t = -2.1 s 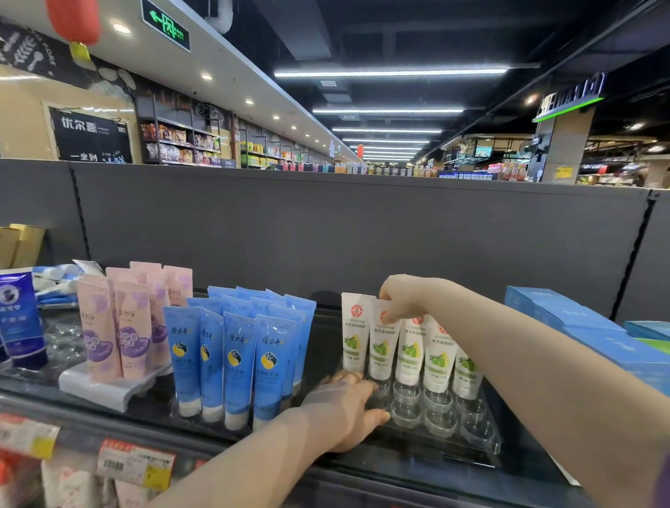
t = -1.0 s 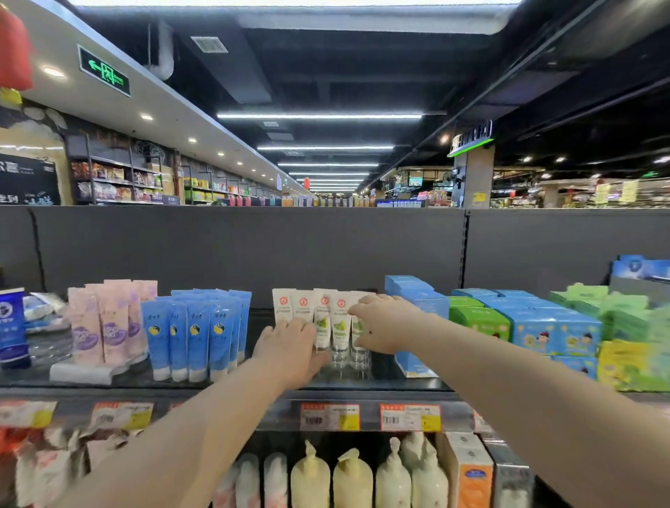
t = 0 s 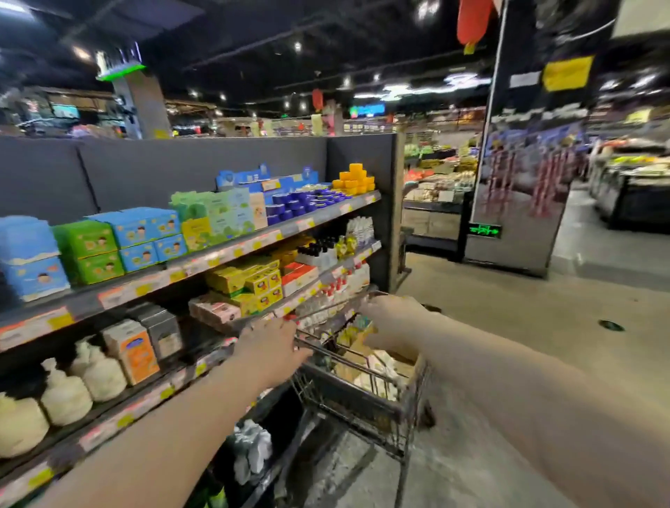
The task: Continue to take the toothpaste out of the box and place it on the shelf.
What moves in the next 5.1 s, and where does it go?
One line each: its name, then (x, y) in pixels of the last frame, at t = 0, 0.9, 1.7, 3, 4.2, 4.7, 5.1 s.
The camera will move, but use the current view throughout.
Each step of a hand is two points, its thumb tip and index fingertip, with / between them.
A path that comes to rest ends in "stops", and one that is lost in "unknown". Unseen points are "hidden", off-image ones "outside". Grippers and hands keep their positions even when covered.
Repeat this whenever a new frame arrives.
white toothpaste tube with green print: hidden hidden (412, 321) (398, 380) (365, 311) (344, 289) (384, 359)
white toothpaste tube with green print: hidden hidden (410, 326) (396, 388) (363, 320) (360, 294) (454, 373)
left hand: (313, 346)/(294, 330) (494, 324)/(474, 318) (399, 318)/(385, 322) (398, 383)/(393, 385) (364, 319)/(357, 321) (357, 301)/(347, 300) (445, 392)/(432, 384)
right hand: (359, 338)/(353, 309) (533, 321)/(523, 304) (419, 307)/(414, 306) (398, 376)/(398, 380) (368, 309)/(363, 310) (359, 284)/(347, 285) (419, 348)/(397, 345)

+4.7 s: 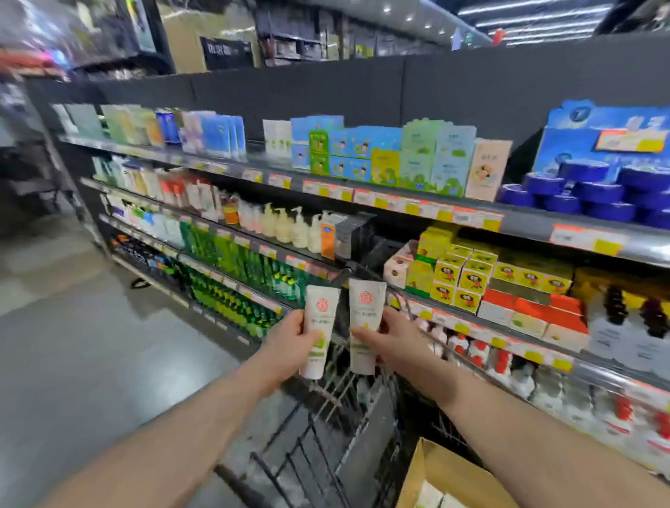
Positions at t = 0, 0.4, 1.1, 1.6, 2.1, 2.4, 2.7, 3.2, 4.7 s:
white toothpaste tube with green print: (365, 323) (104, 324) outside (105, 181) (179, 160) (202, 148) (235, 130) (270, 128) (264, 133)
white toothpaste tube with green print: (318, 329) (17, 354) outside (63, 195) (157, 167) (183, 152) (216, 149) (248, 131) (270, 129)
left hand: (318, 335)/(321, 322) (13, 364)/(28, 349) outside (61, 194)/(66, 190) (155, 167)/(161, 162) (182, 152)/(189, 146) (214, 147)/(223, 142) (250, 133)/(252, 127) (269, 131)/(273, 125)
right hand: (348, 327)/(359, 318) (60, 331)/(88, 314) outside (86, 183)/(92, 171) (172, 153)/(182, 149) (201, 145)/(209, 137) (240, 127)/(245, 123) (272, 122)/(280, 123) (270, 113)/(276, 111)

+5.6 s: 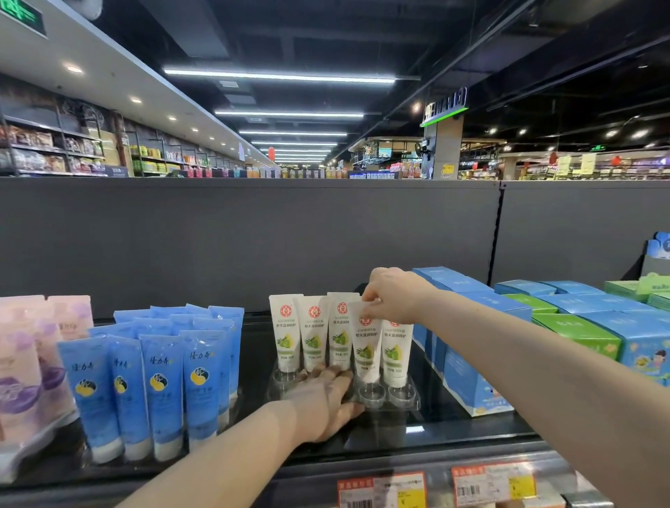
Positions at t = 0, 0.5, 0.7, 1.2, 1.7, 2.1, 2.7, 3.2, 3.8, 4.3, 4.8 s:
left hand: (361, 402)/(351, 364) (362, 402)/(352, 364) (360, 392)/(347, 360) (351, 388)/(346, 332) (423, 507)/(410, 410) unknown
right hand: (357, 309)/(363, 311) (366, 313)/(384, 317) (364, 313)/(364, 299) (397, 370)/(404, 321) outside/(510, 442) unknown

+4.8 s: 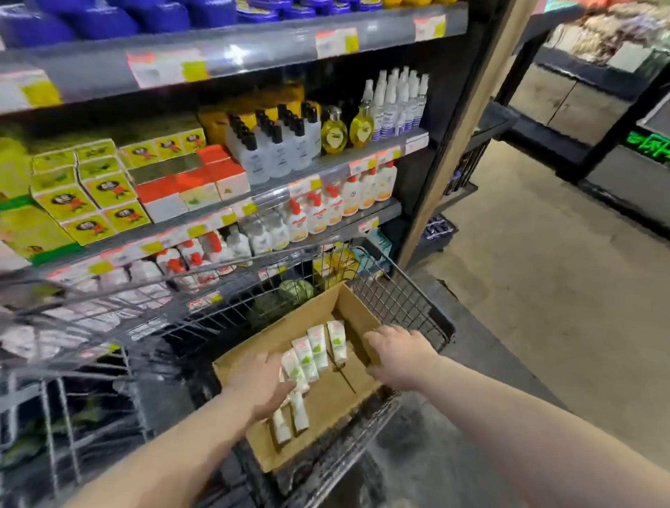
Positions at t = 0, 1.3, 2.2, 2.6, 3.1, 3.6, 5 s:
white toothpaste tube with green print: (299, 410) (298, 406) (273, 314) (187, 296) outside hidden hidden
white toothpaste tube with green print: (281, 425) (274, 408) (238, 339) (131, 358) hidden hidden hidden
left hand: (297, 377)/(278, 359) (283, 412)/(270, 411) (242, 341)/(226, 331) (136, 360)/(106, 347) unknown
right hand: (365, 366)/(364, 333) (291, 403)/(302, 407) (270, 314)/(270, 313) (182, 298)/(173, 295) unknown

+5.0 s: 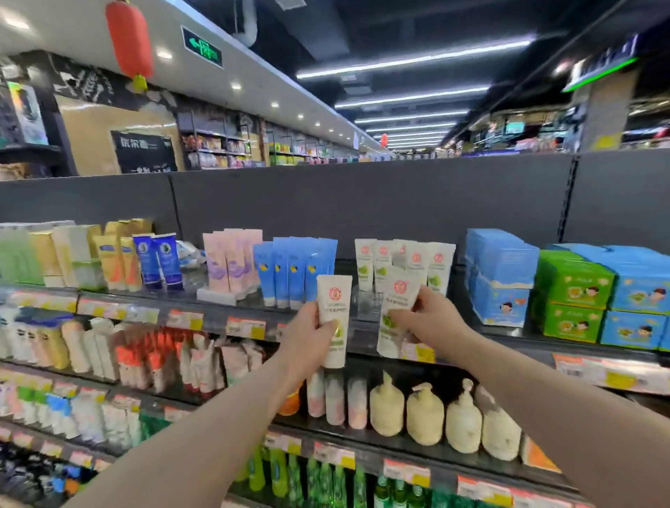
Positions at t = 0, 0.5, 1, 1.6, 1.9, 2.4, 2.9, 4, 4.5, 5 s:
white toothpaste tube with green print: (397, 310) (400, 244) (386, 242) (393, 264) (394, 265) (395, 267) (388, 268) stops
white toothpaste tube with green print: (333, 319) (364, 279) (360, 266) (371, 263) (368, 264) (371, 266) (378, 268) (381, 273) (381, 265) (381, 265)
left hand: (335, 319)/(335, 300) (364, 278)/(366, 268) (364, 265)/(364, 256) (371, 261)/(371, 250) (369, 262)/(369, 251) (371, 266)/(373, 252) (383, 294)/(378, 282) (382, 296)/(370, 282) (385, 290)/(378, 262) (415, 324)/(416, 286)
right hand: (390, 311)/(390, 292) (398, 242)/(398, 232) (383, 236)/(388, 233) (395, 249)/(396, 248) (395, 247)/(398, 247) (390, 252)/(385, 240) (374, 249)/(377, 247) (380, 258)/(388, 255) (413, 265)/(420, 247) (457, 332)/(472, 296)

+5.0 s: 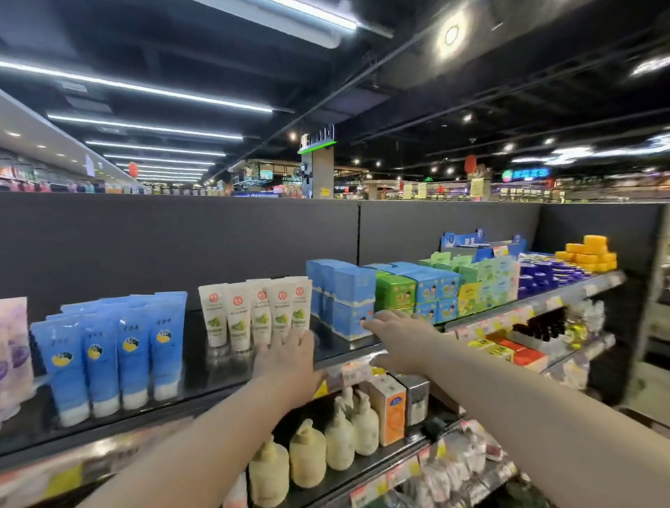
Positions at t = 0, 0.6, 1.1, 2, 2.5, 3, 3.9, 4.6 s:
left hand: (327, 364)/(310, 325) outside outside outside outside outside outside outside
right hand: (368, 356)/(363, 319) outside outside outside outside outside outside outside

